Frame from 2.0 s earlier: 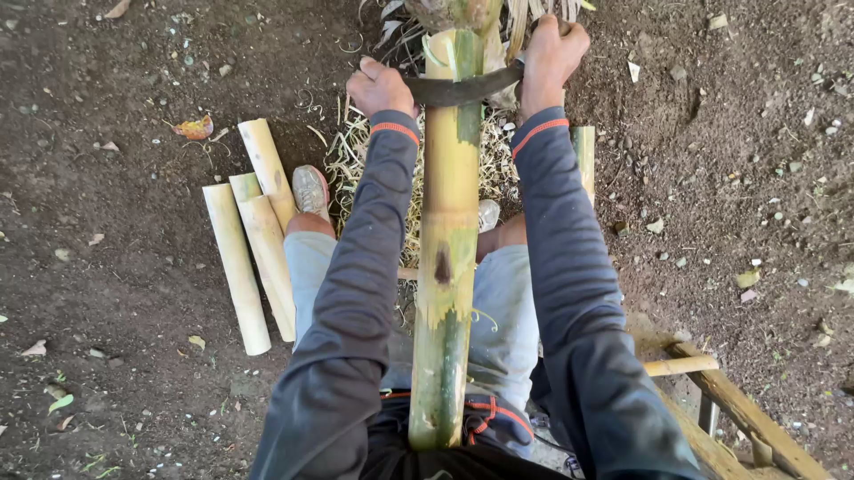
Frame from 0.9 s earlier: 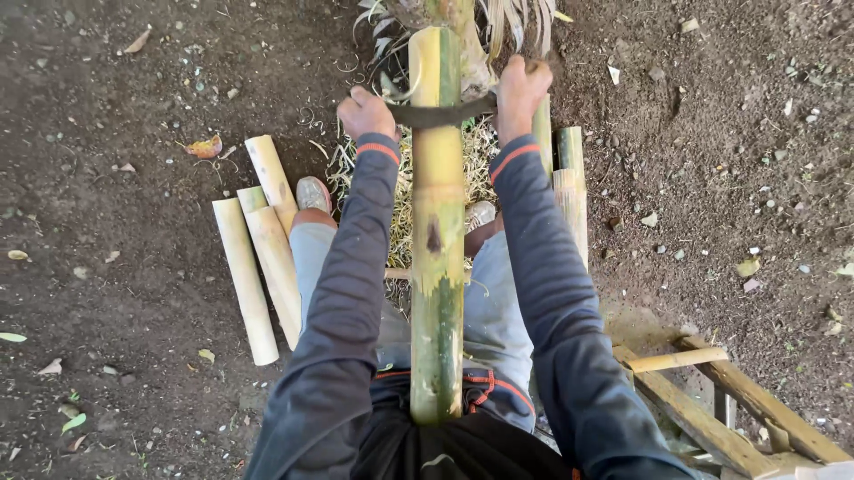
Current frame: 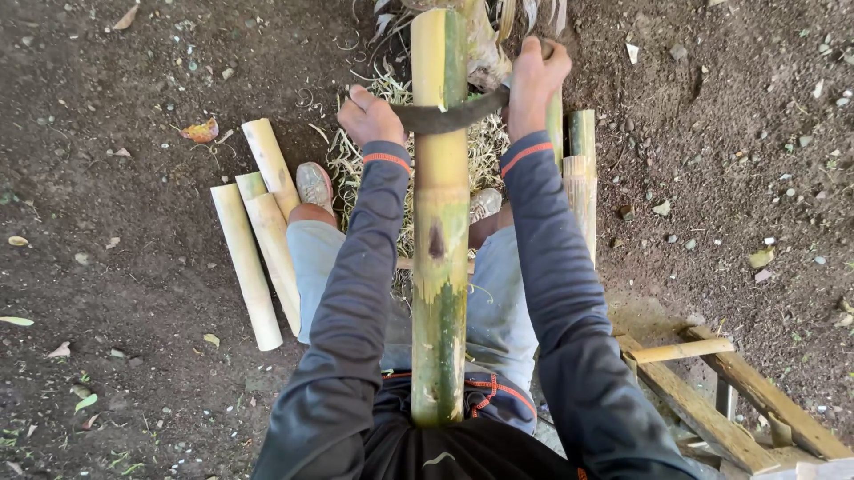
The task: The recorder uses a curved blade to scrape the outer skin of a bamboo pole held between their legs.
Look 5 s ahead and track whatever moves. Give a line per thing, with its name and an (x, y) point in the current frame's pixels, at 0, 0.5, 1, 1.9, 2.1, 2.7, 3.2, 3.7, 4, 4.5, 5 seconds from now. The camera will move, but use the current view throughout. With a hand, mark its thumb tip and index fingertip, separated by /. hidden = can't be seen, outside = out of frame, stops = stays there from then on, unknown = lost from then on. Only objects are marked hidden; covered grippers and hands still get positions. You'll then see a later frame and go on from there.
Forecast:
curved dark blade: (451, 119) (453, 59) (452, 29) (444, 145) (445, 98) (450, 40) (451, 16) (450, 26) (441, 9) (445, 104) (443, 128)
left hand: (352, 86)/(372, 106) (350, 14)/(366, 32) outside/(357, 14) (352, 116)/(367, 134) (347, 58)/(363, 82) outside/(362, 13) outside outside outside (354, 59)/(368, 78) (352, 86)/(364, 108)
right hand: (532, 42)/(543, 39) outside outside (522, 82)/(525, 66) (524, 30)/(523, 19) outside outside outside outside (513, 54)/(509, 48) (509, 85)/(505, 70)

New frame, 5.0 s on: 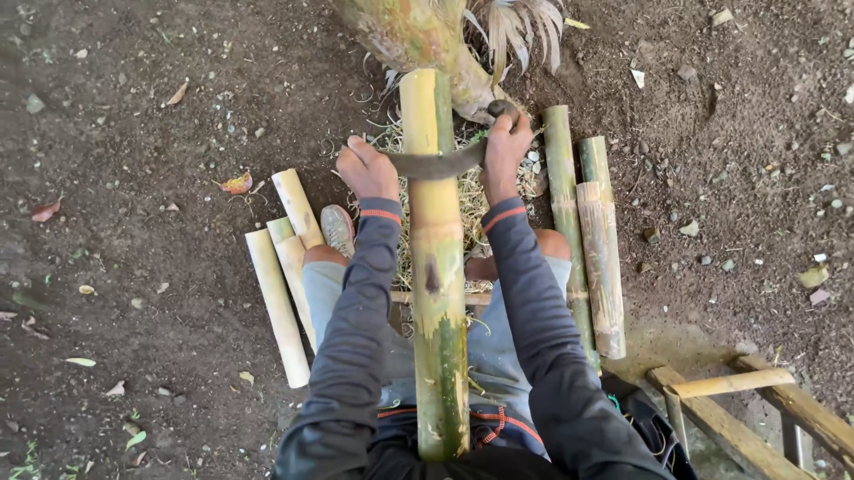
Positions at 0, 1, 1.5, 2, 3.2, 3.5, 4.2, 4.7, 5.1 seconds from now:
curved dark blade: (443, 165) (442, 89) (443, 211) (438, 165) (450, 156) (458, 233) (445, 255) (450, 240) (452, 233)
long partly scraped bamboo pole: (436, 263) (436, 263) (436, 263) (436, 263) (436, 263) (436, 263) (451, 279) (470, 252) (470, 252)
left hand: (353, 137)/(368, 155) (348, 51)/(360, 70) (359, 179)/(372, 196) (345, 128)/(359, 148) (369, 117)/(379, 133) (379, 208)/(388, 218) (426, 337)/(438, 304) (388, 297)/(399, 266) (365, 205)/(389, 219)
right hand: (505, 118)/(500, 105) (500, 51)/(491, 52) (502, 162)/(495, 152) (494, 113)/(486, 106) (505, 112)/(496, 106) (529, 177)/(527, 163) (518, 210)/(516, 199) (530, 187)/(527, 179) (522, 175)/(528, 162)

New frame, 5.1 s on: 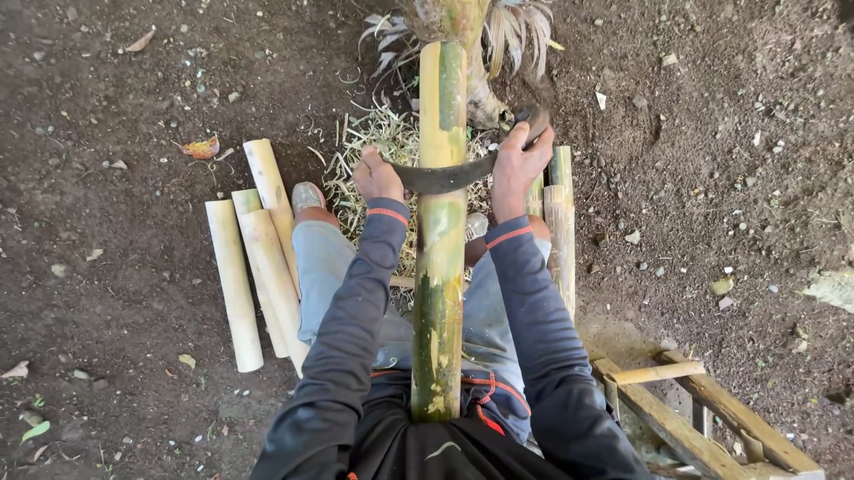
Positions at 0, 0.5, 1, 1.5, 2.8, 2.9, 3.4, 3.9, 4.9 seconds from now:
curved dark blade: (450, 179) (449, 130) (451, 63) (454, 43) (449, 118) (451, 103) (461, 51) (454, 100) (457, 64)
left hand: (367, 146)/(386, 165) (369, 111)/(384, 123) (371, 47)/(381, 59) (380, 40)/(389, 43) (371, 98)/(384, 112) (371, 86)/(379, 95) (376, 27)/(385, 41) (373, 73)/(385, 88) (376, 35)/(387, 50)
right hand: (525, 124)/(528, 117) (525, 68)/(534, 69) (524, 1)/(528, 13) outside (522, 60)/(522, 66) (521, 42)/(525, 47) outside/(525, 7) (520, 54)/(521, 60) (527, 11)/(531, 26)

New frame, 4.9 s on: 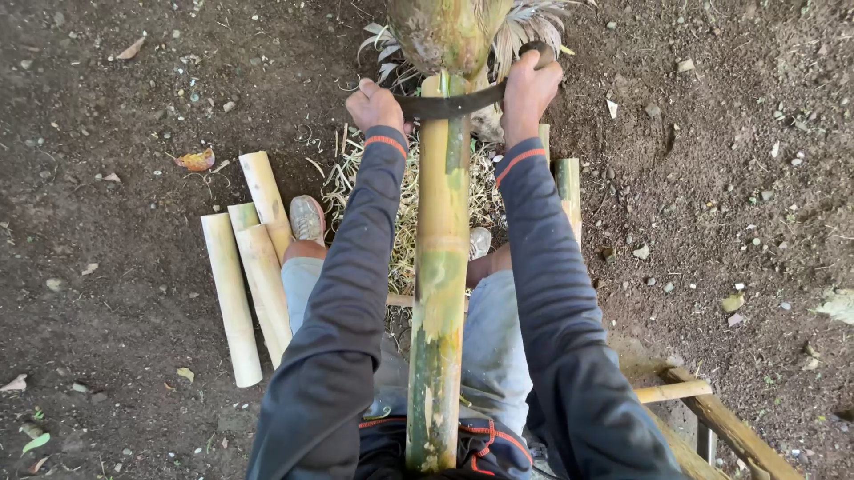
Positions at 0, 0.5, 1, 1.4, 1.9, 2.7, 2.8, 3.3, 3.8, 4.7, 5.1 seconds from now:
curved dark blade: (455, 105) (458, 76) (450, 175) (450, 169) (458, 77) (452, 185) (452, 200) (452, 119) (457, 65) (447, 189) (452, 129)
left hand: (362, 75)/(375, 90) (363, 53)/(373, 67) (356, 142)/(374, 160) (357, 135)/(375, 151) (364, 38)/(380, 59) (355, 149)/(366, 160) (362, 157)/(381, 180) (361, 73)/(379, 94) (364, 28)/(377, 50) (361, 141)/(373, 168) (368, 73)/(382, 102)
right hand: (536, 48)/(540, 61) (536, 31)/(533, 47) (526, 125)/(520, 130) (528, 119)/(528, 120) (535, 26)/(533, 40) (529, 138)/(527, 137) (528, 151)/(522, 148) (528, 74)/(523, 79) (527, 17)/(519, 30) (515, 145)/(501, 154) (521, 90)/(514, 93)

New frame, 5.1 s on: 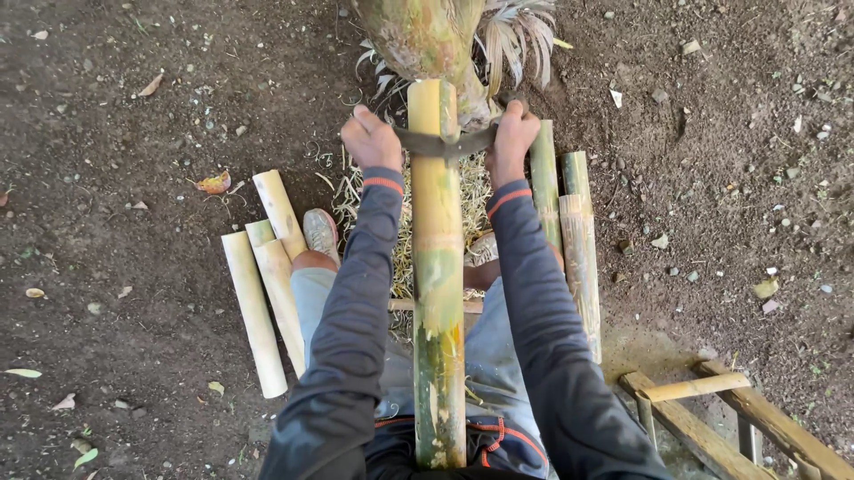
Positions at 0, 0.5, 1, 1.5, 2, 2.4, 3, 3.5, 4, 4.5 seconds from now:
curved dark blade: (448, 147) (446, 86) (445, 155) (446, 189) (447, 108) (444, 93) (445, 155) (436, 171) (438, 118) (439, 92)
left hand: (359, 105)/(376, 129) (359, 53)/(375, 72) (359, 112)/(370, 134) (360, 148)/(376, 169) (361, 55)/(377, 79) (359, 55)/(376, 76) (365, 105)/(378, 124) (354, 122)/(368, 146) (359, 60)/(370, 83) (356, 45)/(372, 64)
right hand: (515, 100)/(509, 103) (505, 38)/(505, 49) (509, 116)/(502, 125) (505, 143)/(494, 143) (501, 72)/(494, 75) (496, 49)/(488, 53) (493, 115)/(487, 123) (486, 133)/(476, 134) (480, 82)/(472, 85) (486, 52)/(482, 62)

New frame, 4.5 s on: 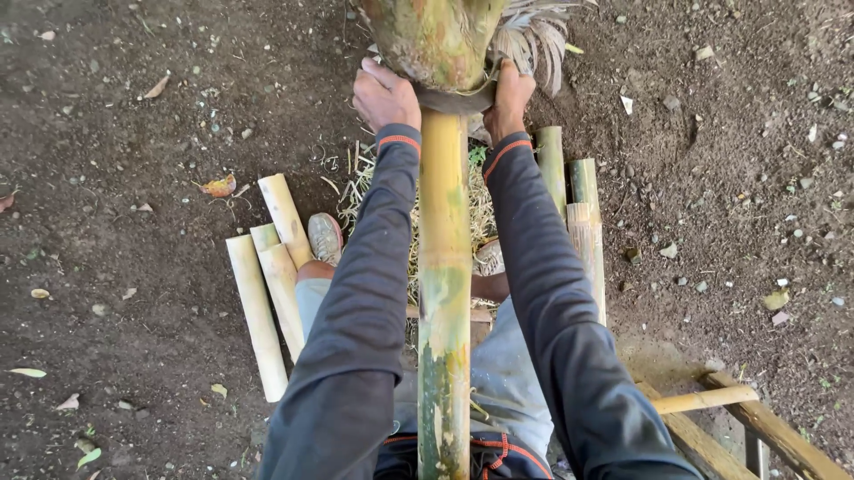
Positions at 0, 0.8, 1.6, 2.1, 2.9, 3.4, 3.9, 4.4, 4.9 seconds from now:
curved dark blade: (455, 103) (450, 172) (446, 185) (450, 129) (452, 206) (451, 120) (460, 129) (501, 187) (490, 205)
left hand: (368, 56)/(385, 74) (366, 139)/(378, 156) (353, 153)/(368, 173) (357, 104)/(371, 125) (379, 155)/(389, 173) (365, 76)/(376, 99) (375, 91)/(385, 112) (474, 307)/(420, 259) (443, 284)/(450, 255)
right hand: (508, 58)/(502, 68) (504, 119)/(492, 121) (517, 126)/(501, 127) (530, 62)/(517, 79) (501, 161)/(491, 158) (522, 72)/(508, 86) (525, 77)/(517, 80) (553, 184)/(548, 186) (590, 182)/(574, 177)

